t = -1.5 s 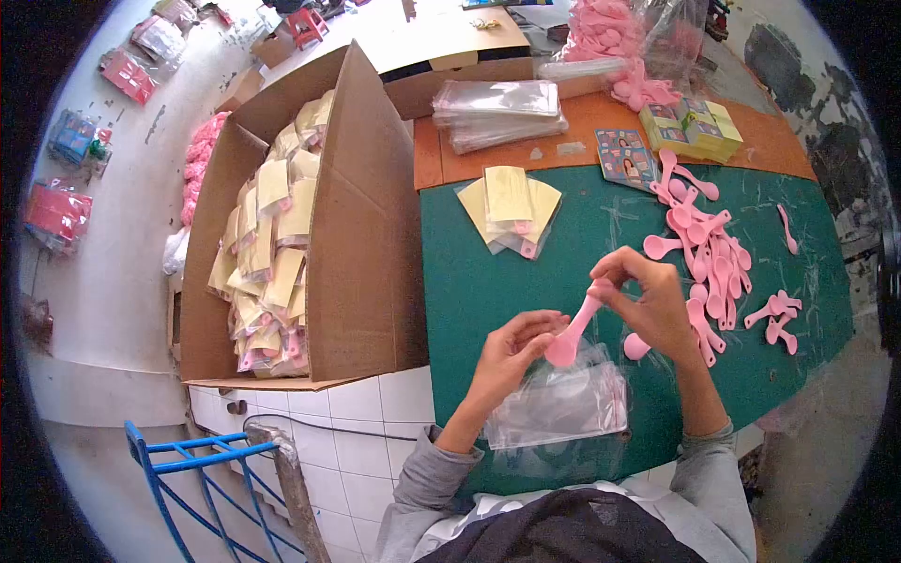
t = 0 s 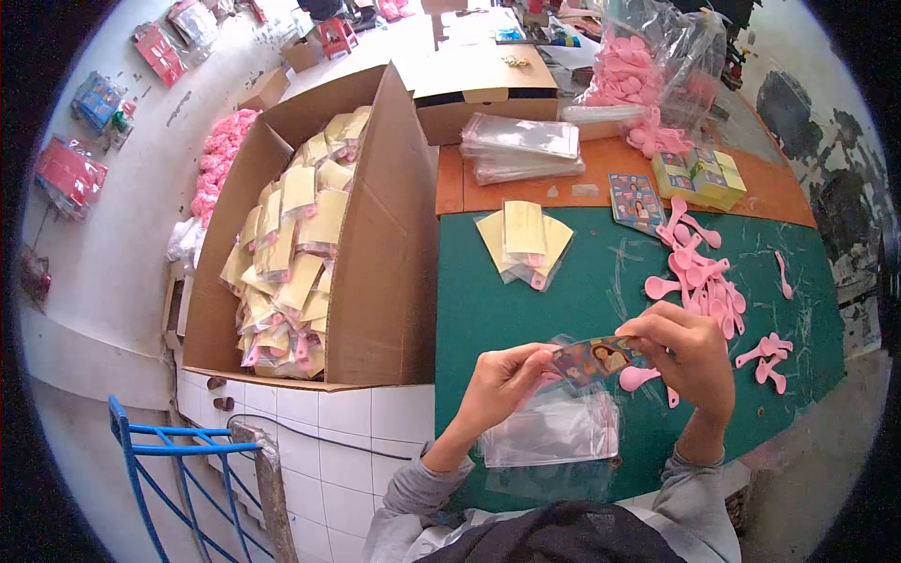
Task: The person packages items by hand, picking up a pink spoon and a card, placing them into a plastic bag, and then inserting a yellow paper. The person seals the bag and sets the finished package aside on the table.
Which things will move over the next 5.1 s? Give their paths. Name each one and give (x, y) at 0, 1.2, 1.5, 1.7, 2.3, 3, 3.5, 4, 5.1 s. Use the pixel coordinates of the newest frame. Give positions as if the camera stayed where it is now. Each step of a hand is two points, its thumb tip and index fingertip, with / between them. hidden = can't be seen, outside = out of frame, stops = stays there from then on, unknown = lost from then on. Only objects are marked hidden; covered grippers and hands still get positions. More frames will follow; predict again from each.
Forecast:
pink plastic spoon: (542, 380) (542, 381) (546, 388) (561, 381) (600, 319) hidden hidden (551, 343) (553, 348)
clear plastic bag: (566, 369) (568, 366) (563, 377) (573, 370) (605, 302) (548, 328) stops
picture card with yellow back: (593, 358) (609, 361) (588, 373) (590, 369) (601, 298) (551, 315) (544, 315) stops
left hand: (546, 353)/(560, 353) (587, 335)/(600, 311) (602, 344)/(605, 287) (606, 340)/(576, 265) (540, 279)/(542, 245) (513, 361)/(496, 335) (513, 364)/(512, 338) (526, 354)/(533, 325) (531, 359)/(547, 345)
right hand: (635, 345)/(631, 332) (633, 340)/(644, 330) (604, 360)/(612, 341) (602, 362)/(595, 347) (632, 300)/(644, 299) (558, 389)/(550, 360) (529, 389)/(535, 375) (676, 329)/(681, 323) (681, 317)/(679, 302)

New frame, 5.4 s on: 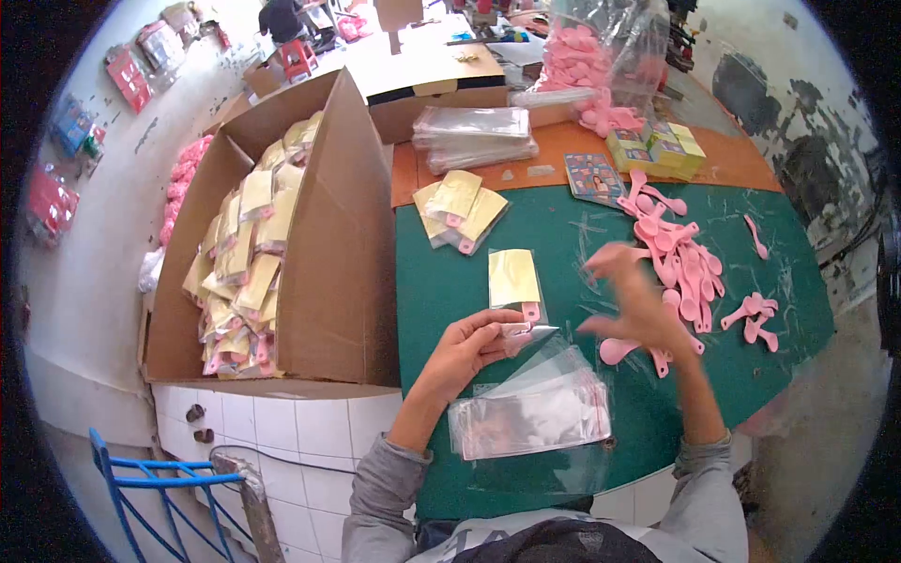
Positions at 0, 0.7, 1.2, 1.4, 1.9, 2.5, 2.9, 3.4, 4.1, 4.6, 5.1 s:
pink plastic spoon: (529, 307) (529, 318) (527, 315) (530, 314) (530, 315) (527, 318) (498, 218) stops
clear plastic bag: (515, 290) (513, 293) (513, 289) (514, 292) (514, 290) (511, 292) (476, 201) stops
picture card with yellow back: (514, 277) (512, 284) (512, 280) (512, 284) (513, 282) (510, 283) (472, 196) stops
pink plastic spoon: hidden hidden hidden hidden hidden hidden hidden (696, 212) (593, 284) (586, 286) (560, 326)
clear plastic bag: hidden hidden hidden hidden hidden hidden (547, 388) (553, 387) (537, 360) (540, 359) (546, 347)
left hand: (497, 325)/(519, 317) (498, 342)/(498, 321) (498, 334)/(495, 324) (501, 334)/(497, 328) (502, 327)/(495, 325) (499, 327)/(491, 299) (479, 252)/(468, 222) (550, 362)/(553, 340) (550, 333)/(547, 308) (553, 328)/(548, 302) (548, 318)/(551, 304)
right hand: (589, 324)/(593, 271) (536, 333)/(541, 324) (537, 340)/(543, 316) (538, 328)/(545, 317) (540, 313)/(544, 316) (540, 318)/(538, 295) (649, 252)/(645, 243) (699, 219)/(698, 210) (625, 251)/(620, 240) (618, 255)/(616, 241) (581, 291)/(584, 272)

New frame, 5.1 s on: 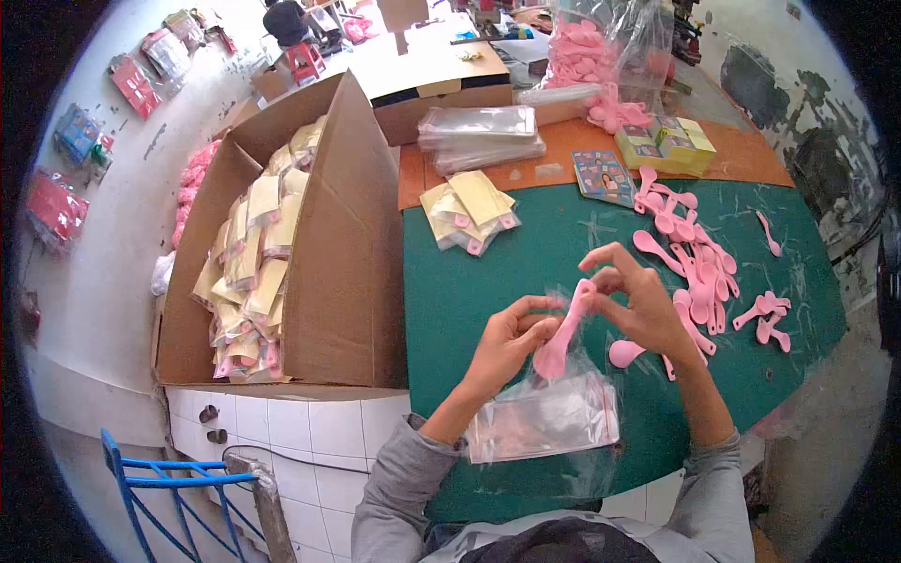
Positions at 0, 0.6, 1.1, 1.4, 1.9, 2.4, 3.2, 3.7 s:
pink plastic spoon: (566, 331) (534, 359) (525, 357) (537, 354) (562, 356) (557, 312) (552, 304) (550, 299)
clear plastic bag: (552, 352) (547, 332) (543, 322) (556, 330) (583, 347) (564, 300) (550, 270) (534, 289)
picture card with yellow back: (601, 175) (601, 175) (606, 179) (602, 299) (595, 333) (563, 292) (549, 256) (536, 267)
left hand: (555, 322)/(558, 307) (530, 311)/(563, 320) (530, 307)/(555, 311) (547, 317)/(562, 320) (566, 336)/(563, 289) (520, 319)/(516, 283) (527, 324)/(512, 290) (520, 304)/(527, 281)
right hand: (588, 294)/(591, 274) (603, 165)/(604, 171) (626, 173)/(631, 169) (632, 284)/(628, 264) (600, 330)/(597, 320) (595, 285)/(593, 277) (554, 341)/(553, 326) (659, 313)/(660, 299)

